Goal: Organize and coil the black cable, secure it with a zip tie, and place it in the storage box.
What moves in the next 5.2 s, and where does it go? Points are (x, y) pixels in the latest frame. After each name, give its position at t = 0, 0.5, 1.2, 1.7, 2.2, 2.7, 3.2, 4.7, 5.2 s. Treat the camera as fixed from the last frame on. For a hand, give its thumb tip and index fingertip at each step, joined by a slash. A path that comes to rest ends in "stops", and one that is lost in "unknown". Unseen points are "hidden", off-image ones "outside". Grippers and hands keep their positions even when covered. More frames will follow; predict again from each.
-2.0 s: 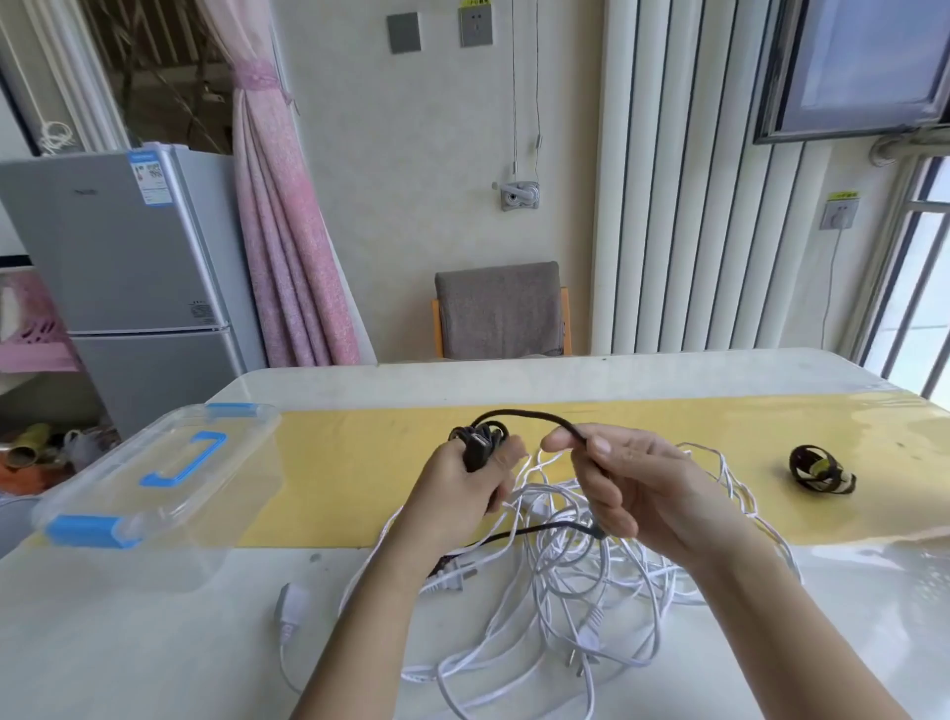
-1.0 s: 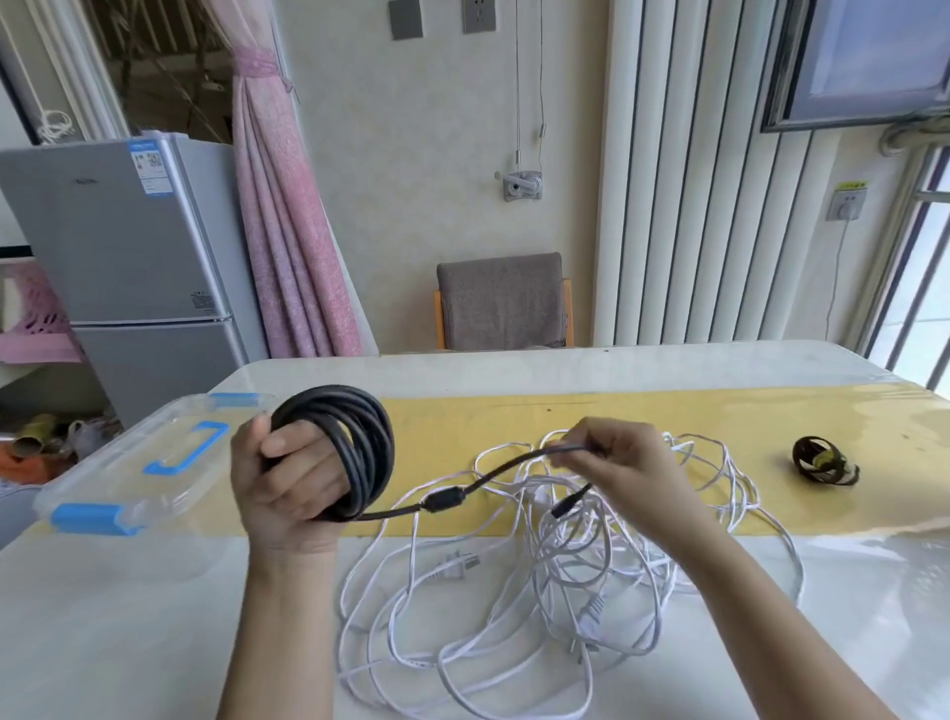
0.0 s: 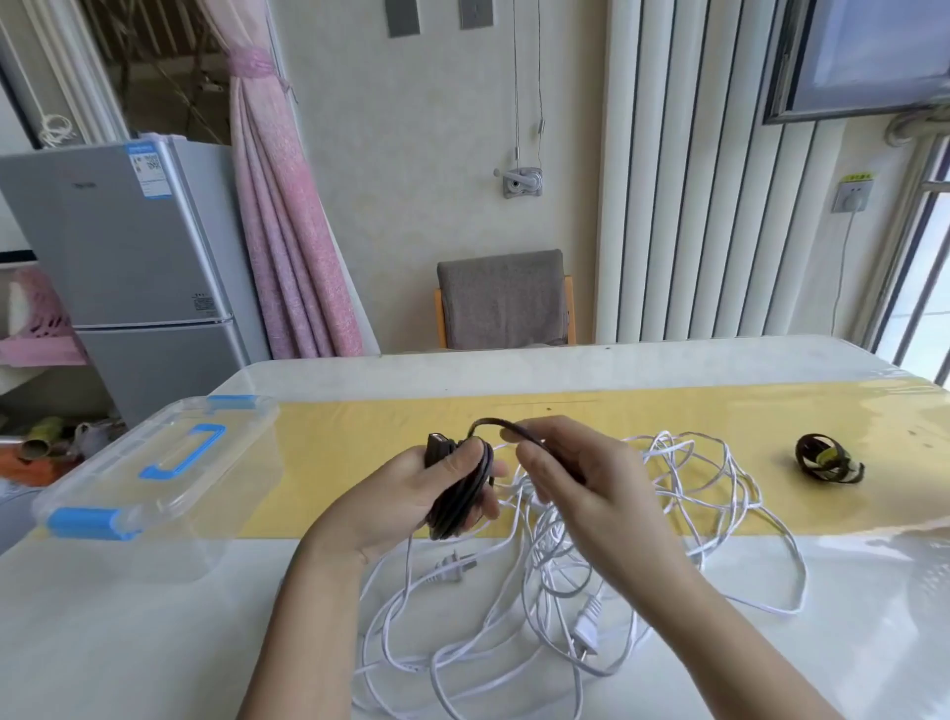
black cable: (460, 482) (447, 430) (469, 435) (512, 443) (509, 451) (484, 498) (637, 463) (682, 390) (688, 391)
black velcro cable tie: (822, 456) (822, 456) (822, 456) (822, 456) (822, 456) (822, 456) hidden (825, 465) (860, 411)
left hand: (488, 443)/(508, 484) (415, 374)/(426, 388) (436, 389)/(425, 427) (511, 427)/(496, 477) (521, 458)/(506, 476) (505, 535)/(460, 537) (636, 480)/(636, 480) (679, 411)/(682, 420) (686, 408)/(687, 418)
right hand: (517, 445)/(500, 446) (455, 505)/(441, 475) (497, 514)/(474, 471) (520, 460)/(524, 466) (515, 473)/(527, 480) (507, 518)/(502, 507) (668, 460)/(686, 458) (835, 444)/(828, 457) (876, 410)/(839, 413)

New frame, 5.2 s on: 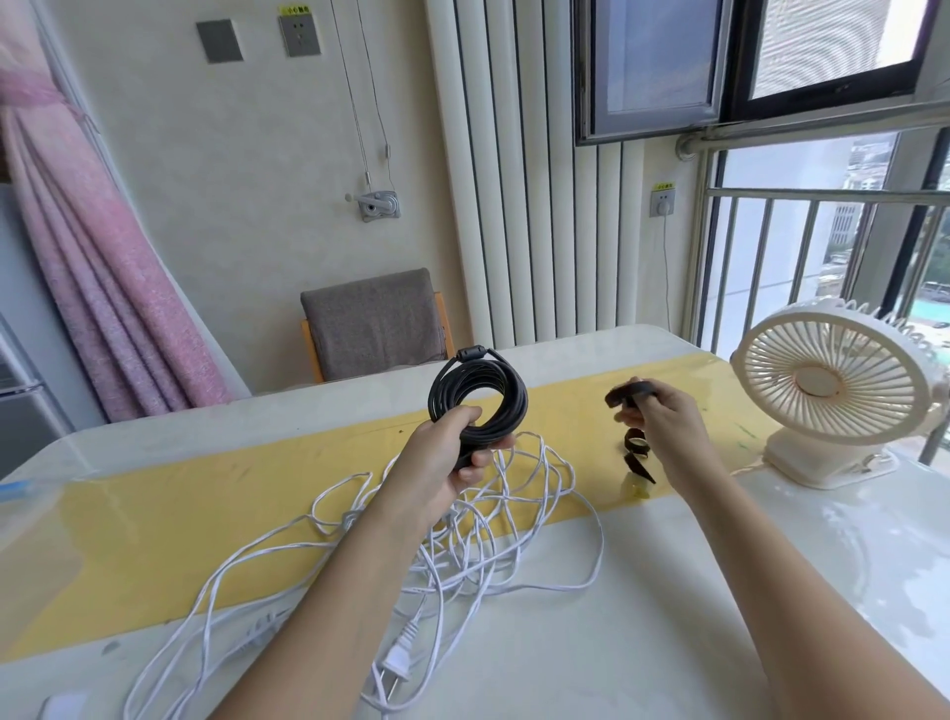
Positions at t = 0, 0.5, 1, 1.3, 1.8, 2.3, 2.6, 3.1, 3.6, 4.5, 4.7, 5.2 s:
black cable: (477, 401) (408, 384) (270, 454) (260, 470) (234, 468) (258, 475) (258, 476) (260, 474) (235, 472) (254, 476) (248, 475) (240, 476)
black velcro cable tie: (628, 393) (569, 390) (401, 432) (384, 463) (305, 439) (221, 508) (256, 488) (287, 506) (273, 524) (296, 523) (279, 543) (257, 513)
left hand: (479, 417)/(477, 427) (411, 402)/(414, 415) (279, 476)/(272, 493) (262, 493)/(240, 524) (234, 487)/(220, 511) (264, 499)/(271, 536) (263, 492)/(270, 515) (293, 482)/(263, 514) (261, 477)/(286, 492) (280, 489)/(255, 509) (276, 484)/(258, 502) (271, 479)/(284, 494)
right hand: (641, 391)/(612, 398) (582, 368)/(580, 403) (426, 416)/(385, 430) (405, 438)/(401, 462) (350, 442)/(340, 456) (278, 503)/(255, 514) (295, 499)/(304, 524) (271, 517)/(317, 544) (305, 481)/(319, 451) (315, 489)/(317, 486) (257, 524)/(304, 497) (294, 511)/(300, 521)

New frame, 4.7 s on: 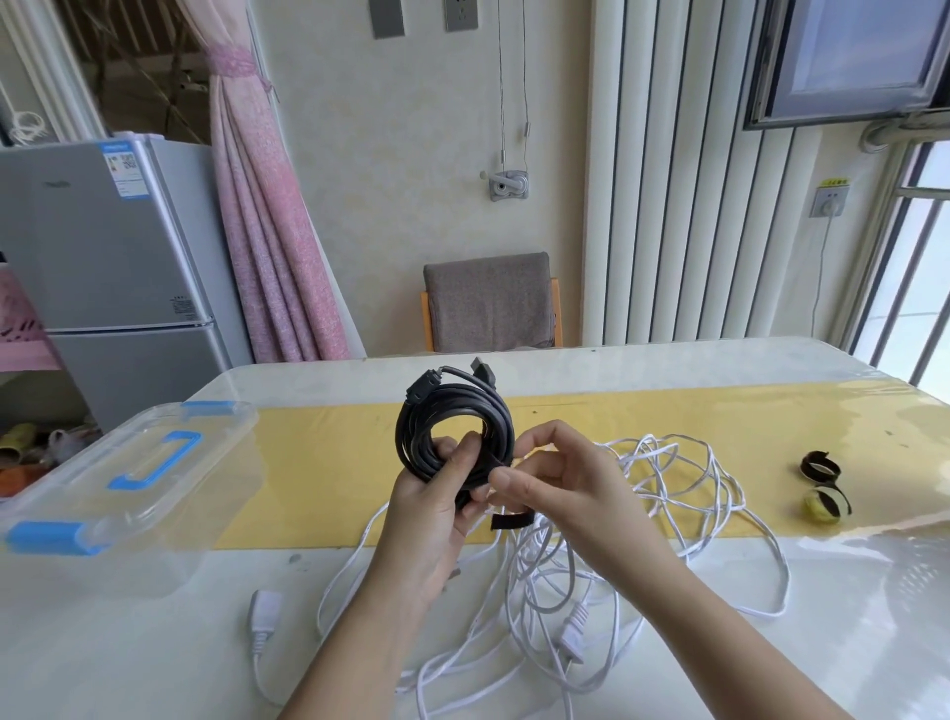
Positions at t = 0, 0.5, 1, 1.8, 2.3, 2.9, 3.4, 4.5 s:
black cable: (454, 430) (452, 430) (460, 431) (485, 444) (533, 428) (506, 431) (513, 437) (510, 429)
black velcro cable tie: (505, 502) (486, 469) (492, 468) (495, 491) (518, 454) (507, 470) (529, 471) (519, 467)
left hand: (481, 444)/(459, 458) (476, 437)/(494, 454) (497, 433)/(514, 450) (518, 463)/(554, 486) (494, 446)/(498, 429) (524, 477)/(537, 441) (521, 471)/(533, 443) (519, 460)/(531, 438)
right hand: (488, 479)/(510, 461) (504, 473)/(513, 484) (500, 471)/(517, 473) (499, 502)/(510, 498) (528, 458)/(554, 479) (518, 472)/(509, 470) (532, 468)/(533, 461) (527, 452)/(514, 449)

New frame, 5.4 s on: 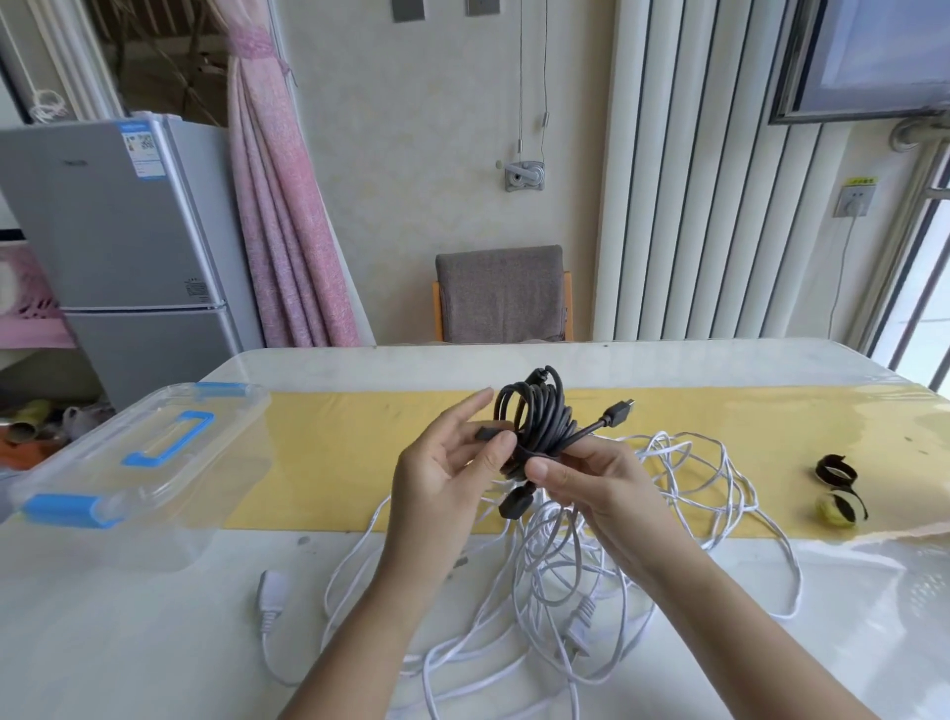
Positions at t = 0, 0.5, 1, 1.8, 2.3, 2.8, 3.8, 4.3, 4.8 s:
black cable: (537, 425) (528, 430) (514, 455) (525, 437) (536, 417) (538, 426) (306, 468) (289, 422) (318, 448)
black velcro cable tie: (499, 438) (507, 441) (505, 441) (509, 446) (531, 440) (521, 445) (317, 471) (289, 441) hidden
clear plastic storage box: (154, 494) (154, 494) (154, 494) (154, 494) (154, 494) (154, 494) (140, 494) (145, 550) (136, 549)
clear box lid with blue handle: (165, 439) (165, 439) (165, 439) (165, 439) (165, 439) (165, 439) (165, 439) (162, 484) (166, 485)
left hand: (510, 438)/(503, 398) (498, 442)/(486, 450) (487, 448)/(469, 456) (503, 448)/(488, 472) (521, 445)/(534, 446) (540, 463)/(485, 473) (66, 548)/(83, 501) (65, 605)/(12, 601) (150, 405)/(167, 407)
right hand: (521, 472)/(509, 453) (530, 464)/(508, 461) (548, 446)/(504, 447) (525, 445)/(527, 480) (526, 445)/(520, 467) (535, 445)/(562, 486) (274, 463)/(297, 473) (239, 444)/(286, 435) (293, 459)/(318, 469)

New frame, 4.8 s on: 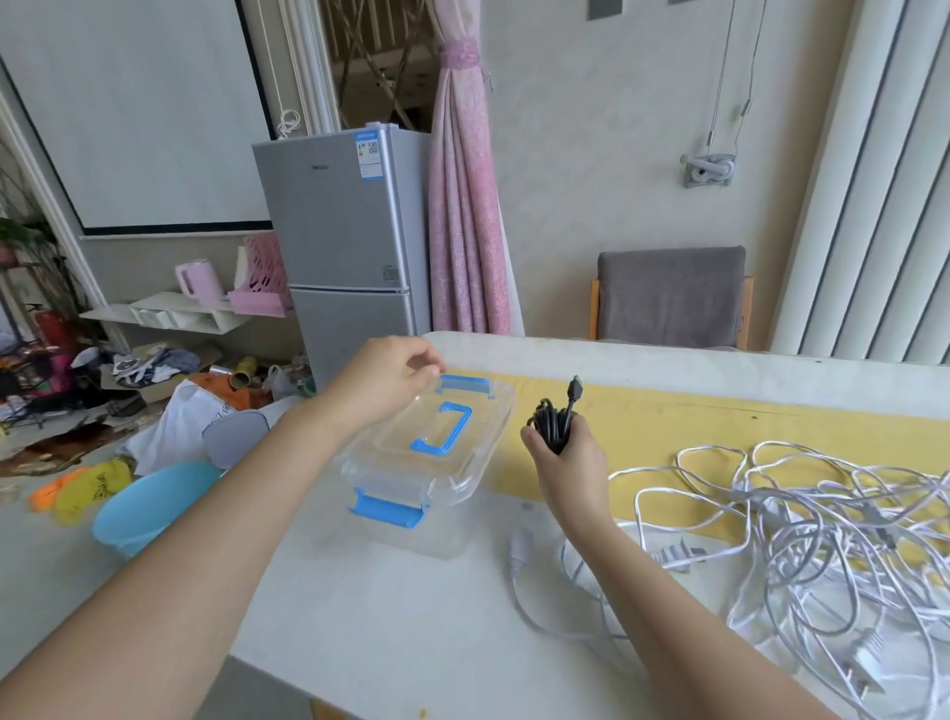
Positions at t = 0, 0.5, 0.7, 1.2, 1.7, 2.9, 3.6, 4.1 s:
black cable: (552, 423) (576, 431) (581, 432) (597, 428) (584, 453) (545, 473) (552, 460) (551, 407)
clear box lid with blue handle: (436, 430) (436, 430) (436, 430) (436, 430) (446, 422) (461, 425) (312, 391) (318, 467)
left hand: (437, 365)/(446, 369) (475, 384)/(475, 377) (479, 386)/(477, 379) (485, 398)/(436, 357) (471, 455)/(444, 446) (495, 432)/(480, 439) (298, 368)/(295, 387) (271, 445)/(266, 469)
right hand: (531, 429)/(550, 443) (558, 430)/(570, 448) (565, 431)/(576, 451) (583, 415)/(591, 429) (572, 447)/(584, 466) (519, 471)/(525, 474) (527, 467)/(538, 467) (558, 386)/(555, 416)

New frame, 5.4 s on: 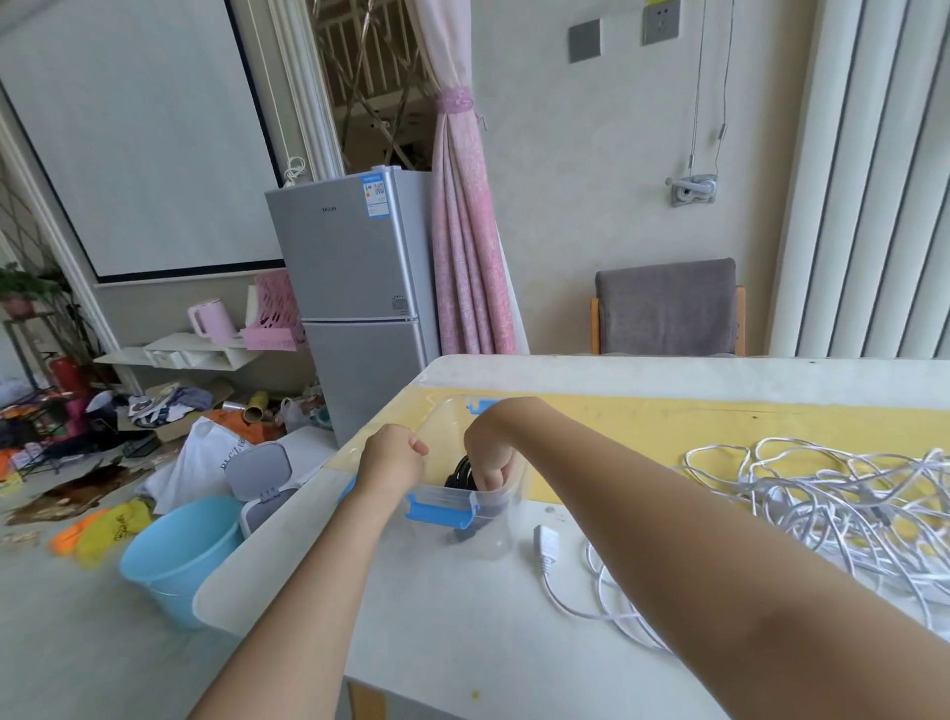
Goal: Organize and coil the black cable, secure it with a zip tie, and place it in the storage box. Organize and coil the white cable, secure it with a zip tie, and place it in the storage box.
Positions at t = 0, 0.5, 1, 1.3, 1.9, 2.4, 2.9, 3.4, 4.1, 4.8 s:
white power cable: (794, 520) (794, 520) (794, 520) (794, 520) (797, 552) (822, 549) (840, 549) (848, 548) (853, 504) (880, 484)
left hand: (403, 453)/(422, 457) (401, 444)/(430, 430) (717, 560)/(711, 535) (808, 644)/(763, 551) (661, 551)/(662, 541) (693, 407)/(701, 419) (739, 382)/(747, 383) (772, 496)/(770, 490) (733, 177)/(759, 158) (676, 298)/(692, 292)
right hand: (490, 482)/(498, 480) (509, 439)/(542, 447) (851, 520)/(839, 510) (897, 607)/(844, 543) (905, 624)/(883, 576) (904, 459)/(904, 478) (773, 491)/(763, 502) (786, 453)/(796, 481) (806, 405)/(800, 409) outside

